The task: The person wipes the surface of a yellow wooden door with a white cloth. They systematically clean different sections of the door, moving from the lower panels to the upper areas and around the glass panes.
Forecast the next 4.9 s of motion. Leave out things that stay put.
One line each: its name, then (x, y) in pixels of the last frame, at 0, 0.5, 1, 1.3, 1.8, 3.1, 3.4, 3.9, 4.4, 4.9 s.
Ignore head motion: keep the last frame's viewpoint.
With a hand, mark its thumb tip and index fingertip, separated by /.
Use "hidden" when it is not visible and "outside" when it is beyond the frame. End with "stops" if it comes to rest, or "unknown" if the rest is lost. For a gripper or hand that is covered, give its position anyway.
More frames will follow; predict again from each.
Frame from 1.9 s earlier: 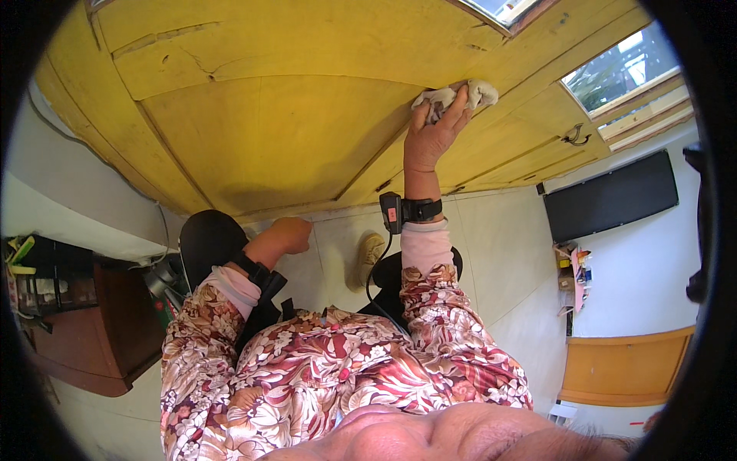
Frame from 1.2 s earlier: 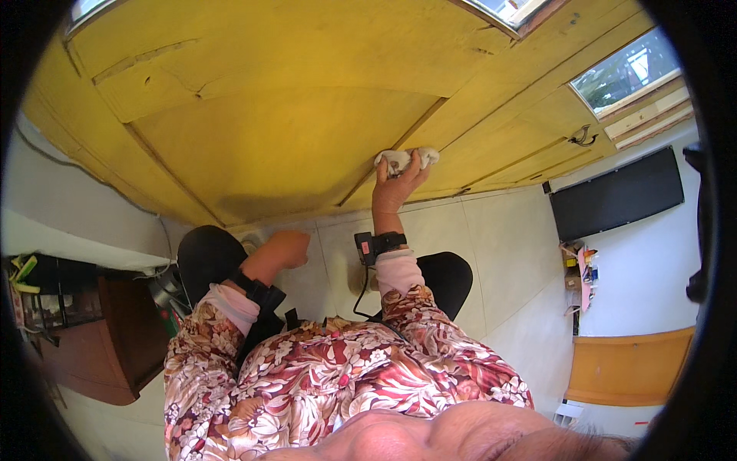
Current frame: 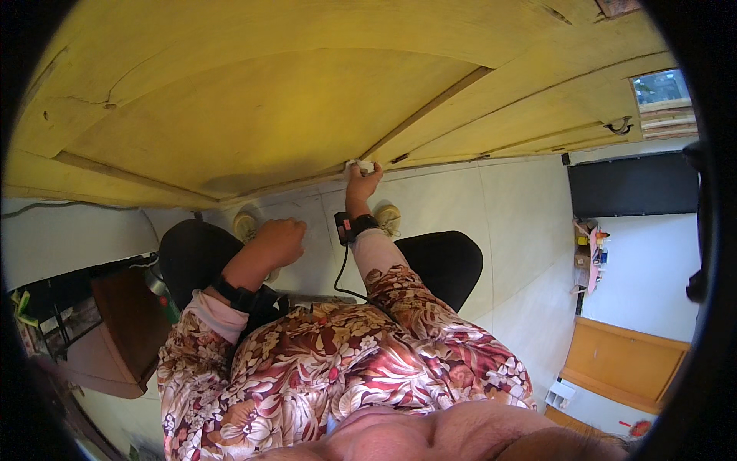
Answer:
white cloth with brown dots: (362, 167) (348, 177) (356, 154) (376, 119) (454, 55) (264, 75) (213, 90) (223, 72) (405, 58) (321, 147)
left hand: (299, 249)/(296, 233) (302, 250)/(301, 230) (303, 228)/(305, 212) (304, 207)/(303, 198) (317, 187)/(313, 181) (326, 189)/(327, 183) (323, 190)/(323, 183) (309, 196)/(307, 186) (290, 197)/(286, 183) (287, 151)/(288, 131)
right hand: (354, 165)/(375, 163) (354, 171)/(348, 167) (348, 157)/(350, 149) (384, 114)/(383, 108) (465, 55)/(468, 46) (278, 65)/(271, 52) (227, 79)/(222, 67) (246, 58)/(237, 49) (433, 59)/(421, 40) (347, 125)/(323, 121)

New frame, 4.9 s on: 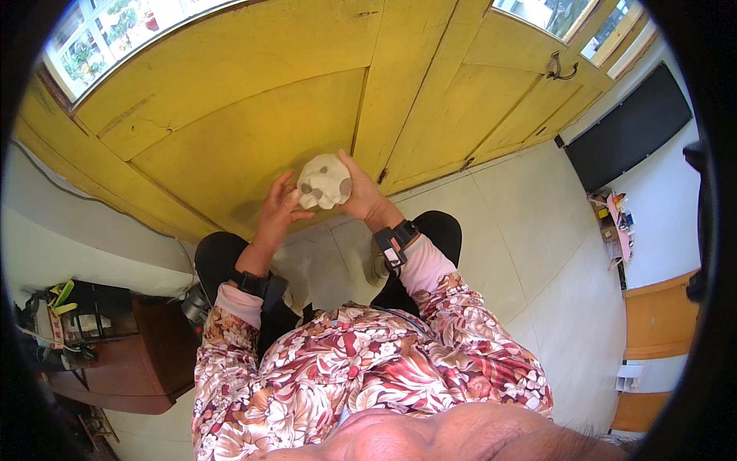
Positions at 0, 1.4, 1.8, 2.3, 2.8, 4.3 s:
white cloth with brown dots: (324, 182) (263, 214) (263, 217) (260, 210) (146, 210) (313, 161)
left hand: (296, 189)/(295, 175) (234, 209)/(255, 196) (241, 213)/(254, 201) (246, 207)/(268, 193) (155, 216)/(138, 210) (315, 174)/(318, 153)
right hand: (340, 158)/(321, 161) (267, 195)/(259, 205) (266, 195)/(258, 211) (262, 199)/(272, 184) (301, 212)/(306, 201) (321, 241)/(326, 225)

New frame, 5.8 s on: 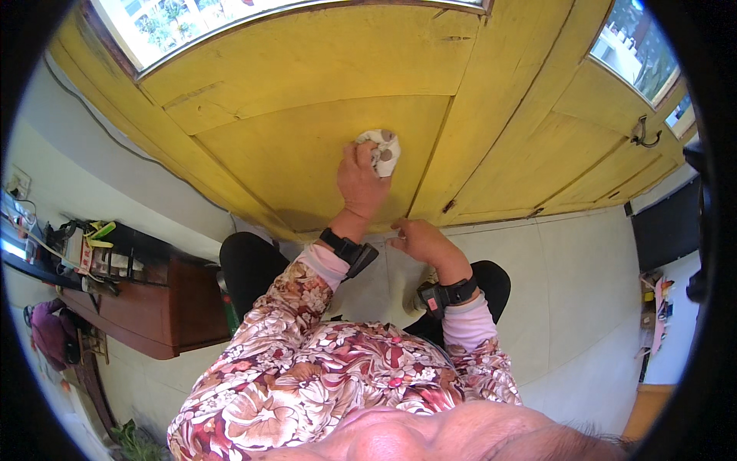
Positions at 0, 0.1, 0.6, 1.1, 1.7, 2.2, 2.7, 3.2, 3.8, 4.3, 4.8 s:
white cloth with brown dots: (380, 152) (391, 153) (287, 161) (219, 147) (270, 198) (308, 240) (305, 237) (288, 213) (245, 145) (283, 140) (392, 145)
left hand: (384, 164)/(374, 143) (394, 164)/(383, 147) (296, 165)/(279, 157) (231, 157)/(211, 142) (273, 201)/(260, 198) (304, 231)/(307, 229) (297, 233)/(304, 230) (278, 212)/(286, 209) (237, 146)/(238, 140) (291, 140)/(281, 132) (397, 166)/(390, 135)
right hand: (391, 244)/(395, 228) (390, 243)/(394, 227) (390, 238)/(394, 222) (395, 240)/(400, 225) (393, 246)/(398, 233) (398, 254)/(402, 239) (397, 252)/(401, 236) (396, 243)/(399, 227) (399, 237)/(403, 222) (335, 300)/(334, 282) (334, 306)/(333, 297)

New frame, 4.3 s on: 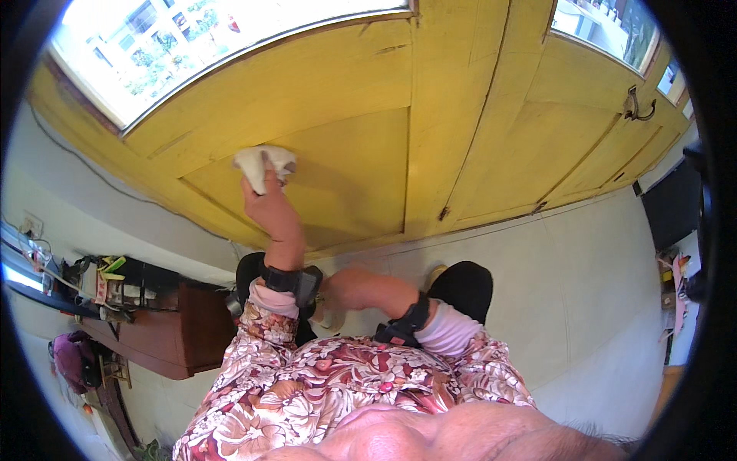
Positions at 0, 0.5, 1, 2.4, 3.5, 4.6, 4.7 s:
white cloth with brown dots: (265, 165) (364, 157) (370, 189) (386, 219) (275, 223) (287, 201) (277, 203)
left hand: (272, 165)/(263, 158) (372, 177)/(359, 148) (374, 205)/(368, 184) (377, 213)/(380, 210) (280, 218)/(274, 213) (278, 196)/(283, 191) (268, 198)/(273, 194)
right hand: (334, 312)/(333, 295) (333, 318)/(332, 309) (356, 323)/(363, 312) (337, 274)/(340, 266) (354, 263)/(358, 251) (361, 277)/(364, 261) (362, 277)/(364, 261)

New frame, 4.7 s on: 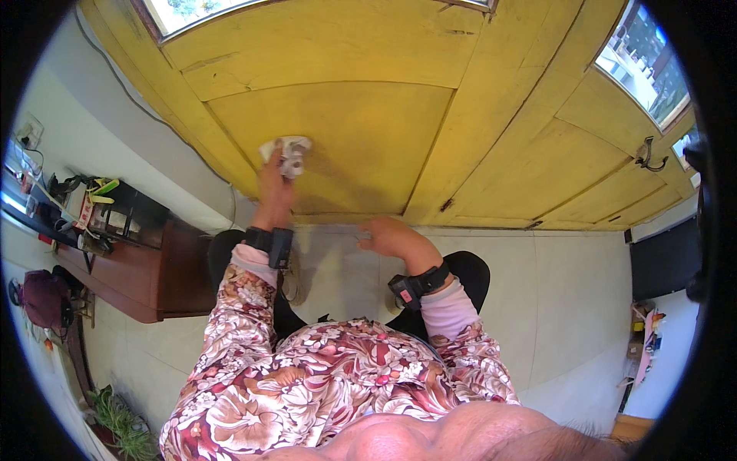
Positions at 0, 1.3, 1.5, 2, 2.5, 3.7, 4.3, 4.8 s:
white cloth with brown dots: (288, 154) (322, 127) (245, 129) (322, 104) (408, 107) (335, 103) (401, 103) (394, 166)
left hand: (280, 147)/(285, 144) (330, 140)/(320, 124) (253, 127)/(236, 123) (332, 121)/(317, 98) (404, 126)/(408, 102) (339, 119)/(333, 93) (406, 121)/(402, 95) (390, 181)/(395, 162)
right hand: (360, 248)/(364, 232) (358, 249)/(364, 234) (359, 247)/(364, 233) (347, 249)/(355, 239) (349, 244)/(359, 234) (351, 249)/(354, 245) (343, 251)/(343, 246) (345, 273)/(341, 266)

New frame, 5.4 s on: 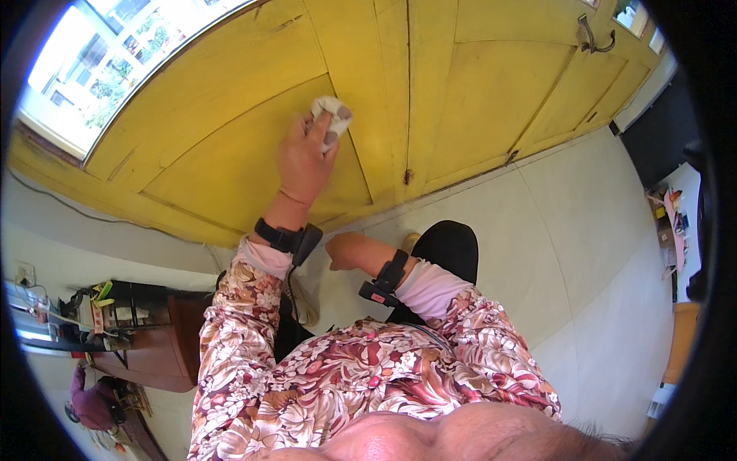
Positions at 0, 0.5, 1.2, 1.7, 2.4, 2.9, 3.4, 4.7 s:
white cloth with brown dots: (330, 120) (241, 141) (186, 178) (274, 124) (308, 142) (279, 188) (291, 199) (311, 208)
left hand: (330, 141)/(328, 115) (244, 154)/(233, 138) (198, 177)/(177, 175) (293, 138)/(269, 119) (308, 149)/(303, 135) (272, 194)/(268, 177) (262, 197)/(270, 191) (280, 195)/(287, 178)
right hand: (335, 270)/(339, 259) (342, 262)/(347, 249) (347, 261)/(352, 249) (335, 265)/(339, 251) (332, 258)/(337, 245) (299, 179)/(280, 187) (290, 209)/(295, 188) (303, 187)/(292, 195)

